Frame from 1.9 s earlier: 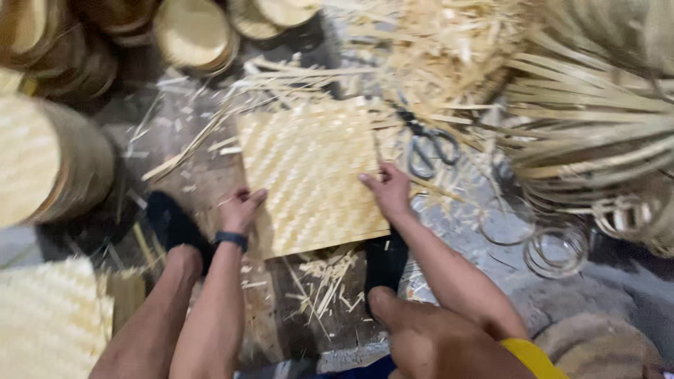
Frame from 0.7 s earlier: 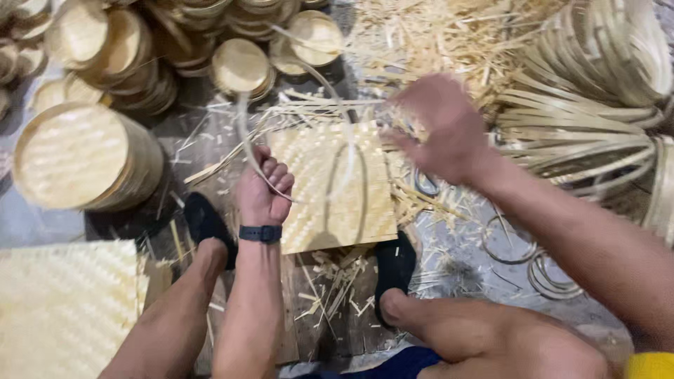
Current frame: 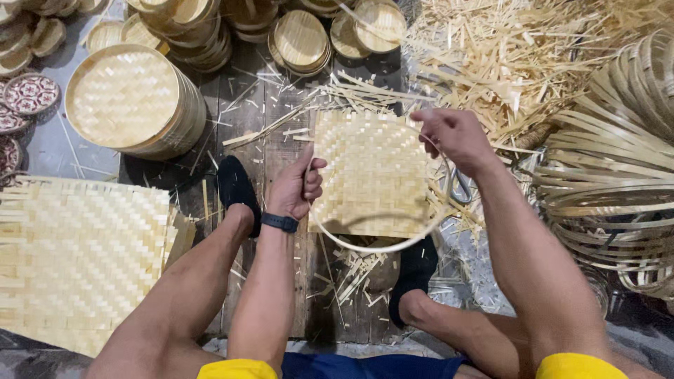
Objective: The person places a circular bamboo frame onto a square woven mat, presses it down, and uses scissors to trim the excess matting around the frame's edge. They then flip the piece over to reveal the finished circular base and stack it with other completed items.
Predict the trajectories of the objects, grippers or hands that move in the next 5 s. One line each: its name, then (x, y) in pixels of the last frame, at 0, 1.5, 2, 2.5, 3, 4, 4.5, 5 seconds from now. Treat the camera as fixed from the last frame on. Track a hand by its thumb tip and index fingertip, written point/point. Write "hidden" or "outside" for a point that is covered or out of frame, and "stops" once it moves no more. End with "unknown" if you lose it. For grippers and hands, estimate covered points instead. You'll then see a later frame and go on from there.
circular bamboo frame: (379, 174) (386, 187) (374, 155) (366, 147) (366, 178) (366, 179) (363, 184) (372, 181)
left hand: (300, 146)/(315, 163) (322, 145)/(327, 168) (289, 142)/(302, 158) (285, 148)/(295, 159) (317, 179)/(312, 175) (317, 180)/(311, 179) (315, 182)/(309, 181) (363, 133)/(362, 132)
right hand: (422, 116)/(413, 130) (404, 119)/(420, 139) (454, 122)/(439, 147) (449, 137)/(430, 150) (414, 175)/(419, 169) (412, 178)/(418, 175) (410, 178)/(415, 175) (336, 229)/(342, 198)

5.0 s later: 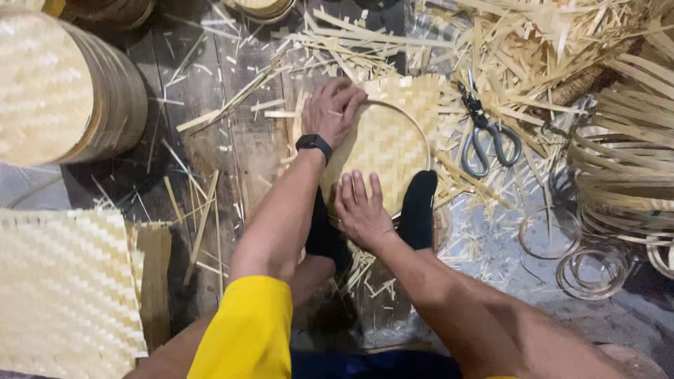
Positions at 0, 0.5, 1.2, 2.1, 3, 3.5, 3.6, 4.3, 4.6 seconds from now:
woven bamboo mat (tray base): (377, 147) (362, 156) (357, 162) (360, 172) (365, 174) (364, 168) (362, 163) (356, 161) (351, 166)
circular bamboo frame: (375, 160) (362, 158) (357, 162) (362, 169) (365, 175) (364, 175) (361, 167) hidden hidden
scissors: (482, 128) (482, 128) (482, 128) (482, 128) (482, 128) (482, 128) (482, 128) (469, 142) (489, 161)
left hand: (361, 96)/(359, 92) (356, 93)/(352, 95) (355, 90)/(349, 100) (312, 118)/(312, 145) (287, 152)/(287, 154) (261, 150)/(286, 147) (274, 146)/(297, 146) (380, 196)/(345, 136) (369, 199)/(352, 138)
right hand: (335, 219)/(338, 183) (369, 97)/(369, 91) (392, 101)/(402, 120) (324, 101)/(359, 122) (434, 190)/(440, 181) (454, 147)/(432, 156) (435, 151)/(420, 163) (467, 174)/(482, 161) (474, 185)/(482, 177)

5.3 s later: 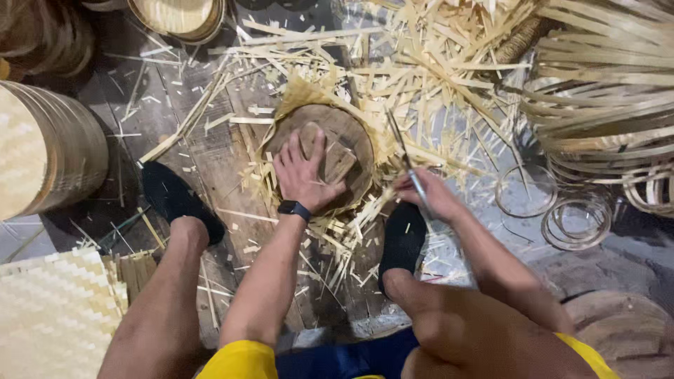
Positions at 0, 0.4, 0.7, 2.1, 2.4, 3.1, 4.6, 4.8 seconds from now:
woven bamboo mat (tray base): (320, 154) (320, 154) (319, 156) (320, 173) (319, 176) (326, 175) (326, 166) (322, 167)
round wooden mold: (321, 156) (321, 156) (320, 158) (320, 173) (320, 175) (326, 175) (325, 165) (322, 166)
scissors: (409, 168) (413, 194) (438, 156) (390, 136) (381, 134) (375, 133) (392, 128) (391, 131)
left hand: (342, 188)/(321, 129) (341, 189)/(320, 131) (348, 185)/(301, 128) (347, 207)/(345, 151) (351, 191)/(321, 143) (358, 186)/(322, 138) (351, 200)/(342, 132) (351, 202)/(338, 127)
right hand: (403, 193)/(405, 180) (400, 200)/(404, 198) (428, 175)/(442, 164) (395, 143)/(414, 133) (393, 141)/(406, 128) (389, 138)/(403, 134) (402, 135)/(414, 123) (402, 133)/(413, 124)

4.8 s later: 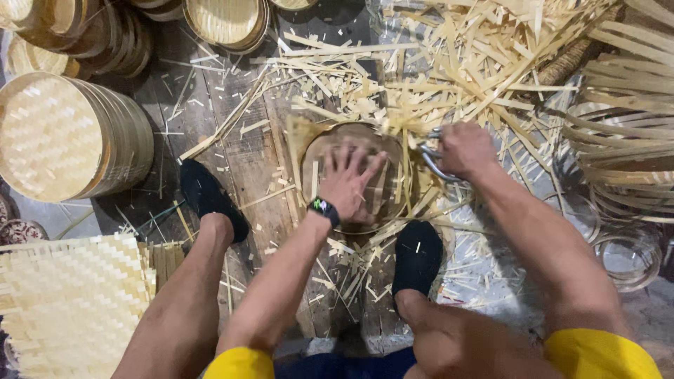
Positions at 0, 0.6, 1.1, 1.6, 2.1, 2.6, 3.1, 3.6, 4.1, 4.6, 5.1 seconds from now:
woven bamboo mat (tray base): (354, 179) (357, 177) (360, 179) (357, 175) (352, 182) (354, 184) (354, 181) (360, 182) (360, 188) (362, 188) (367, 185)
circular bamboo frame: (354, 179) (357, 177) (360, 179) (357, 175) (352, 182) (354, 184) (354, 181) (360, 182) (360, 188) (362, 188) (367, 185)
scissors: (430, 145) (426, 145) (415, 144) (413, 138) (425, 144) (438, 133) (491, 199) (488, 106) (467, 144) stops
left hand: (380, 215)/(373, 140) (380, 209)/(349, 138) (362, 216)/(371, 145) (385, 204)/(353, 141) (364, 221)/(373, 157) (354, 224)/(380, 166) (354, 221)/(380, 163) (364, 149)/(355, 127) (377, 133)/(367, 131) (310, 171)/(306, 175) (310, 173)/(312, 175)
right hand: (442, 148)/(454, 140) (435, 152)/(459, 138) (426, 147)/(449, 140) (426, 144)/(446, 130) (437, 154)/(453, 148) (447, 144)/(457, 141) (490, 201)/(499, 201) (485, 119)/(503, 122) (407, 168)/(414, 170) (415, 191)/(417, 190) (422, 192)/(419, 192)

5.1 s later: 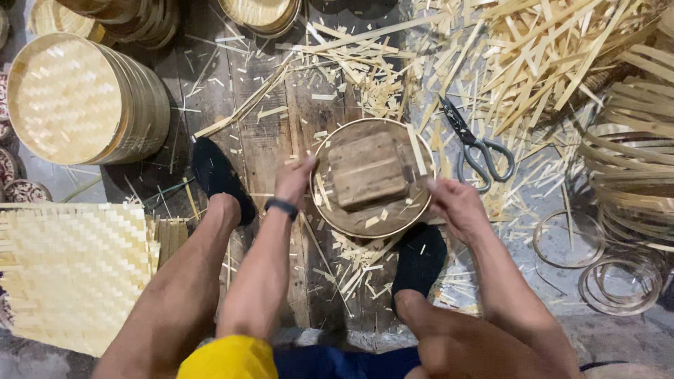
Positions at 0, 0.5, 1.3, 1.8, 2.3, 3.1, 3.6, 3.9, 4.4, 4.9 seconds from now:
woven bamboo mat (tray base): (373, 178) (370, 177) (369, 150) (376, 152) (269, 145) (352, 157) (328, 143) (146, 64) (72, 96) (84, 97)
circular bamboo frame: (373, 178) (370, 177) (372, 152) (378, 154) (269, 145) (352, 157) (328, 143) (146, 64) (72, 96) (84, 97)
round wooden mold: (371, 176) (369, 177) (380, 156) (388, 164) (396, 176) (374, 167) (361, 162) stops
left hand: (316, 162)/(317, 165) (327, 201)/(333, 205) (336, 186)/(326, 161) (339, 154)/(339, 131) (191, 118)/(212, 127) (385, 182)/(375, 153) (278, 172)/(274, 165) (97, 108)/(85, 106) (35, 130)/(25, 123) (35, 124)/(43, 130)
right hand: (428, 189)/(424, 189) (416, 198)/(413, 202) (383, 183)/(437, 135) (377, 186)/(431, 136) (434, 185)/(412, 167) (435, 201)/(440, 192) (388, 131)/(395, 115) (228, 61)/(229, 23) (104, 50)/(93, 32) (102, 46)/(106, 38)

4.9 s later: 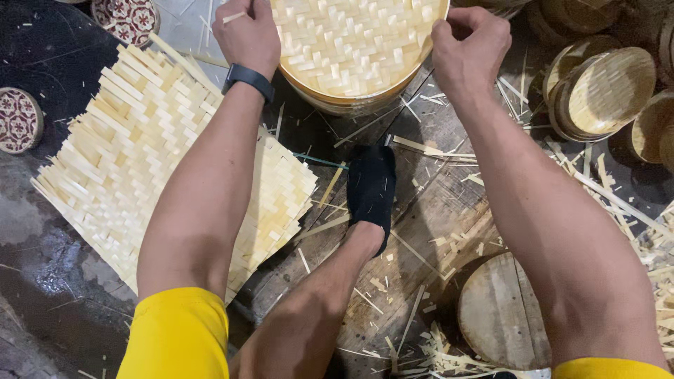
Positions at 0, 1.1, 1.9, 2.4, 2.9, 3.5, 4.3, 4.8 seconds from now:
square woven bamboo mat: (163, 174) (163, 174) (191, 228) (611, 322) (523, 288) (541, 295) (561, 318) (561, 318)
left hand: outside/(258, 3) (273, 50)/(241, 13) (191, 270)/(170, 252) outside (457, 259)/(448, 244) (486, 334)/(527, 325) (479, 349)/(528, 332) (476, 343)/(530, 330)
right hand: (443, 22)/(447, 14) (502, 126)/(511, 106) (530, 343)/(514, 342) outside/(577, 358) (570, 349)/(568, 339) (563, 335)/(561, 326) outside outside

